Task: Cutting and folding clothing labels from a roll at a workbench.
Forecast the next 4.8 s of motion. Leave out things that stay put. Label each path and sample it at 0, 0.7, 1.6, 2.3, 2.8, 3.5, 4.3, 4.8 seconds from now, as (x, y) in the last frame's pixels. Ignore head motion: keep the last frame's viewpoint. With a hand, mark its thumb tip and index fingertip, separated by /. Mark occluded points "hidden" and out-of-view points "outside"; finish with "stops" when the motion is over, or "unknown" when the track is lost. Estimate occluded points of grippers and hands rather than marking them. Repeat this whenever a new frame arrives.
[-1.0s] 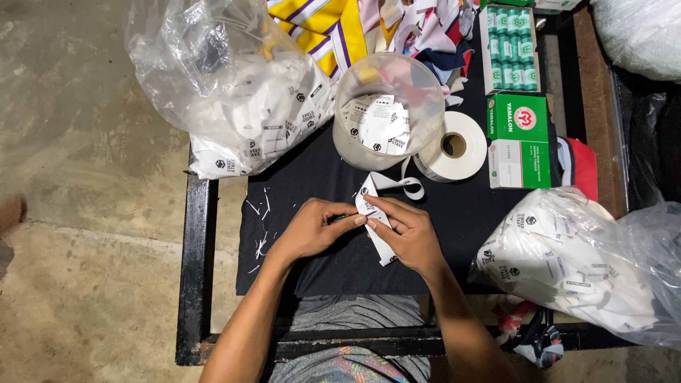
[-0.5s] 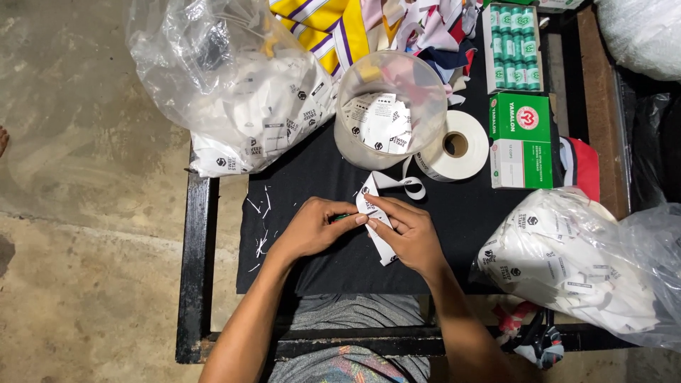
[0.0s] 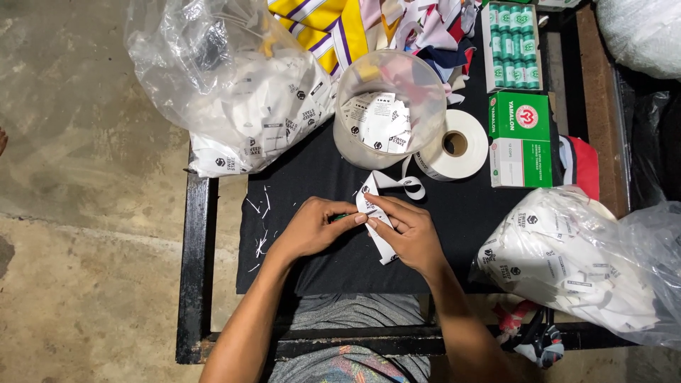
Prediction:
left hand: (363, 219)/(370, 217) (362, 220)/(370, 218) (361, 220)/(366, 221) (361, 220)/(365, 221) (361, 220)/(361, 225) stops

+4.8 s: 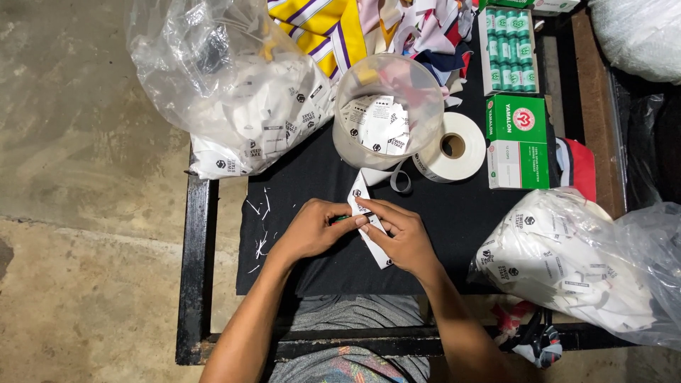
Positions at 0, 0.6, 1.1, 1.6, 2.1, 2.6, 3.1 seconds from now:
white printed clothing label: (377, 242) (383, 238) (379, 240) (368, 235) (371, 221) (370, 232) (367, 215)
small thread snips: (338, 218) (340, 211) (344, 217) (347, 218) (327, 207) (341, 214) (326, 202)
left hand: (361, 221)/(359, 228) (355, 214)/(353, 219) (368, 231)/(342, 231) (375, 238)/(345, 231) (358, 217)/(331, 218) (364, 240)/(337, 233) (354, 220)/(326, 217)
right hand: (365, 226)/(357, 200) (375, 220)/(383, 177) (375, 216)/(374, 198) (376, 216)/(376, 204) (392, 207)/(392, 190) (397, 209)/(396, 191) (401, 208)/(393, 201)

